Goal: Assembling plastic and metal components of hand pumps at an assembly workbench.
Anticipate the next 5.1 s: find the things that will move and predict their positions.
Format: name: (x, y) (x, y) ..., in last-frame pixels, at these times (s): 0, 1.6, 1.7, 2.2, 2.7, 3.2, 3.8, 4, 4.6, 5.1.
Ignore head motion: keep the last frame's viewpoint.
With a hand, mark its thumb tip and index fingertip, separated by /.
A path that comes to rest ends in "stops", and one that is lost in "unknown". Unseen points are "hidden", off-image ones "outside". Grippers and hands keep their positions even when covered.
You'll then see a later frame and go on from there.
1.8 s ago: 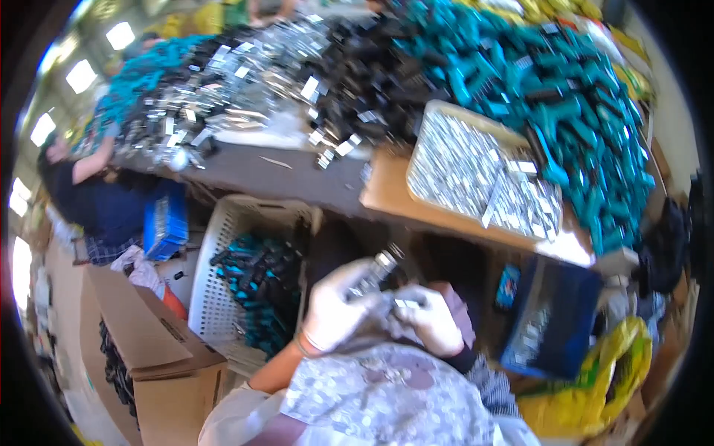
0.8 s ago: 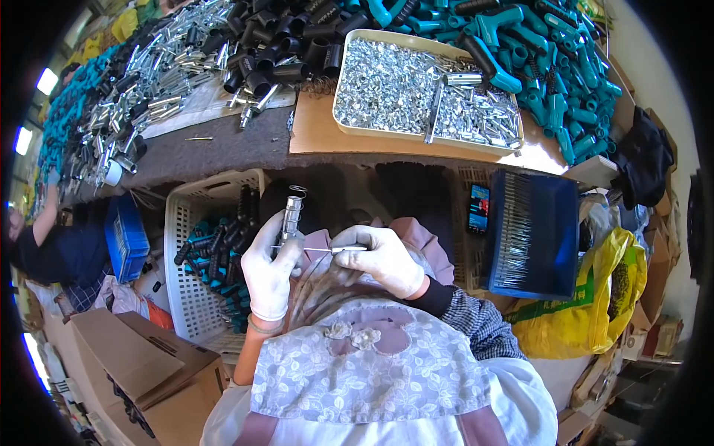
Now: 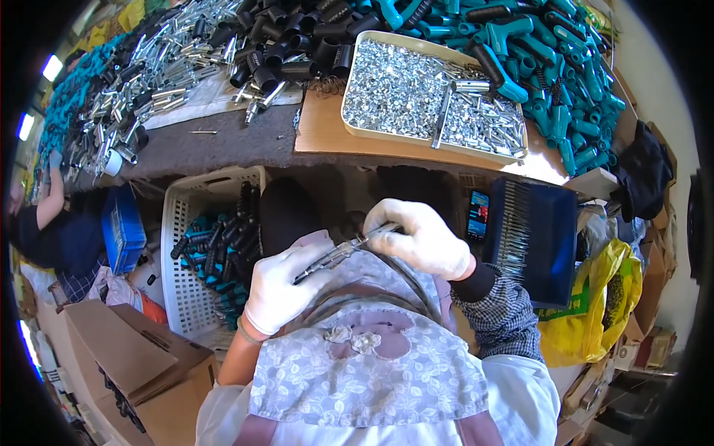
metal pump mechanism with spring: (328, 260) (313, 246) (317, 246) (316, 243) (336, 237) (338, 237) (330, 221) (338, 232) hidden hidden
teal plastic pump housing: hidden hidden hidden hidden hidden hidden (434, 121) (404, 196) (372, 267) (373, 278)
left hand: (329, 273)/(327, 248) (324, 257)/(323, 240) (323, 257)/(322, 239) (311, 257)/(313, 241) (336, 252)/(336, 233) (337, 252)/(336, 232) (331, 235)/(330, 215) (342, 249)/(341, 224) (356, 290)/(366, 258) (364, 300)/(376, 265)
right hand: (376, 243)/(372, 234) (460, 170)/(444, 158) (479, 163)/(467, 151) (561, 130)/(557, 126) (547, 98)/(542, 94) (441, 27)/(443, 31) (452, 104)/(450, 97) (427, 189)/(427, 178) (385, 277)/(376, 252) (383, 280)/(366, 255)

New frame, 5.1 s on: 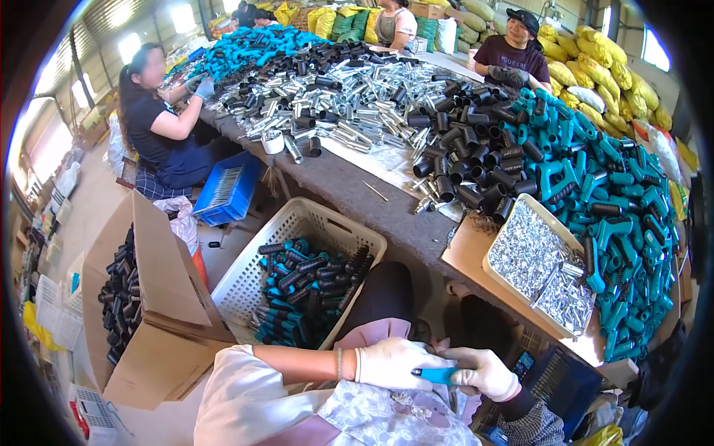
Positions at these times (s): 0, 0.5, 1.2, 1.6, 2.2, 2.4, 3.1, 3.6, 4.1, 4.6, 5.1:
teal plastic pump housing: (440, 375) (438, 365) (439, 362) (443, 356) (431, 350) (427, 346) (429, 364) (433, 363) (448, 351) stops
left hand: (423, 386)/(448, 367) (438, 381)/(447, 363) (427, 375)/(444, 352) (432, 370)/(447, 348) (427, 361)/(434, 342) (426, 358)/(434, 339) (428, 374)/(431, 358) (428, 372)/(434, 356) (427, 352)/(441, 339) (432, 365)/(444, 346) (430, 354)/(456, 322)
right hand: (449, 379)/(442, 357) (440, 372)/(437, 347) (563, 278)/(564, 278) (572, 268)/(571, 270) (444, 348)/(441, 343) (440, 349)/(444, 342) (435, 373)/(444, 362) (437, 371)/(446, 361) (489, 315)/(489, 310) (541, 262)/(544, 262) (456, 340)/(456, 334)

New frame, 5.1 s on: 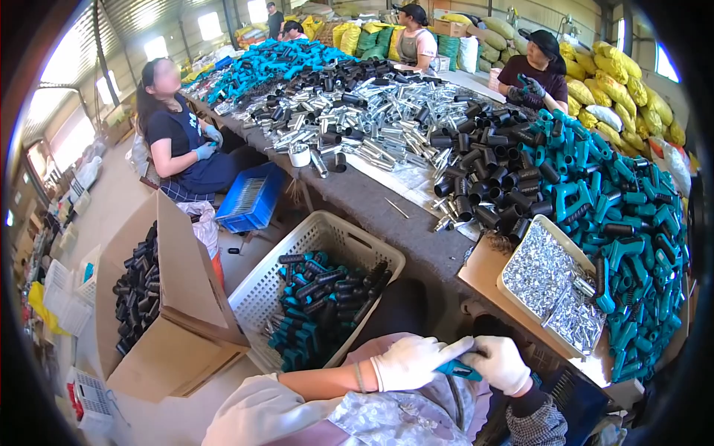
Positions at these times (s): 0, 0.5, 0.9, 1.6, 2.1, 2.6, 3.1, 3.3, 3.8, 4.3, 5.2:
teal plastic pump housing: (459, 369) (454, 366) (444, 373) (439, 318) (426, 216) (420, 154) (462, 235) (467, 326) (466, 337) (457, 337) (454, 339)
left hand: (440, 368)/(467, 338) (440, 368)/(464, 335) (440, 384)/(452, 351) (427, 336)/(431, 314) (419, 225)/(415, 211) (412, 153)/(409, 153) (445, 249)/(450, 236) (452, 337)/(460, 322) (453, 351)/(462, 336) (443, 348)/(452, 341) (443, 349)/(455, 341)
right hand: (466, 356)/(466, 349) (454, 373)/(457, 359) (452, 382)/(450, 365) (544, 287)/(550, 285) (557, 290)/(559, 289) (502, 346)/(503, 343) (485, 341)/(487, 339) (470, 341)/(476, 341) (464, 345)/(470, 345) (452, 338)/(452, 327) (449, 335)/(451, 331)

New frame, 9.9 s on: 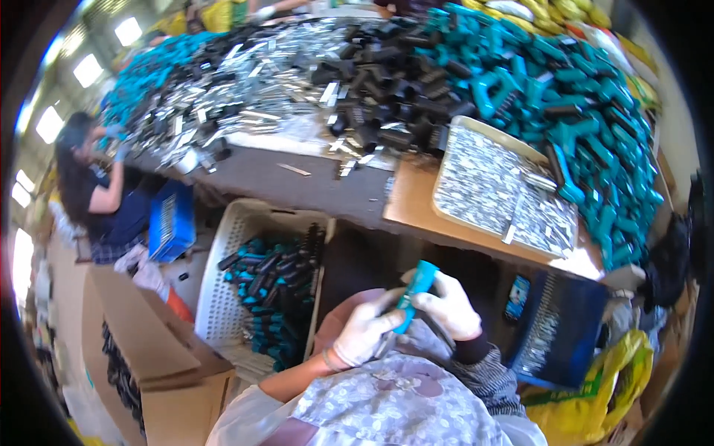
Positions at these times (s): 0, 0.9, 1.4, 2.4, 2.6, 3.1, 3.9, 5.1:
teal plastic pump housing: (415, 294) (364, 281) (376, 293) (388, 334) (399, 344) (417, 343) (415, 340) (387, 281)
shiny metal tube: (385, 345) (353, 340) (359, 344) (370, 363) (381, 369) (393, 368) (393, 366) (373, 313)
black plastic grip sleeve: hidden hidden (382, 220) (396, 298) (410, 306) (434, 308) (434, 304) (397, 249)
left hand: (406, 314)/(414, 295) (351, 294)/(370, 282) (370, 310)/(382, 285) (391, 322)/(400, 288) (416, 323)/(423, 294) (435, 321)/(443, 318) (431, 318)/(442, 311) (390, 256)/(399, 267)
right hand: (411, 298)/(407, 279) (352, 147)/(364, 140) (393, 223)/(376, 207) (407, 287)/(399, 268) (419, 296)/(417, 283) (444, 301)/(438, 289) (442, 298)/(435, 284) (404, 255)/(392, 254)

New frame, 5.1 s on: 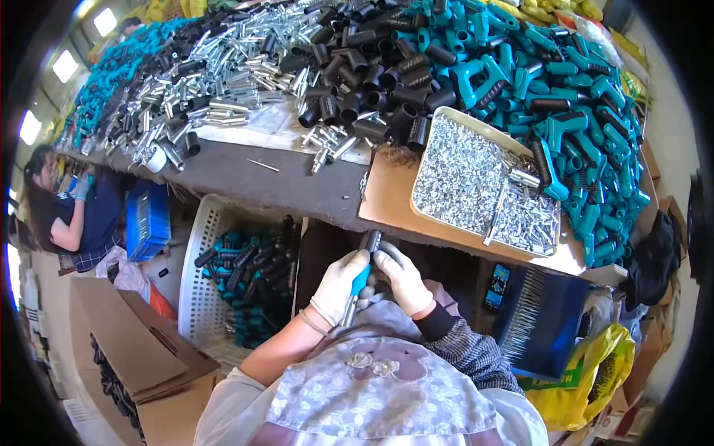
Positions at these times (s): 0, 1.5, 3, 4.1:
teal plastic pump housing: (361, 277) (369, 277) (401, 323) (377, 324)
shiny metal tube: (348, 311) (358, 312) (374, 352) (363, 358)
black plastic grip sleeve: (370, 243) (376, 242) (421, 292) (388, 296)
left hand: (363, 252)/(373, 263) (369, 248)/(383, 262) (401, 294)/(415, 313) (384, 311)/(389, 298)
right hand: (377, 249)/(366, 247) (396, 251)/(382, 244) (434, 288)/(421, 268) (567, 204)/(564, 200)

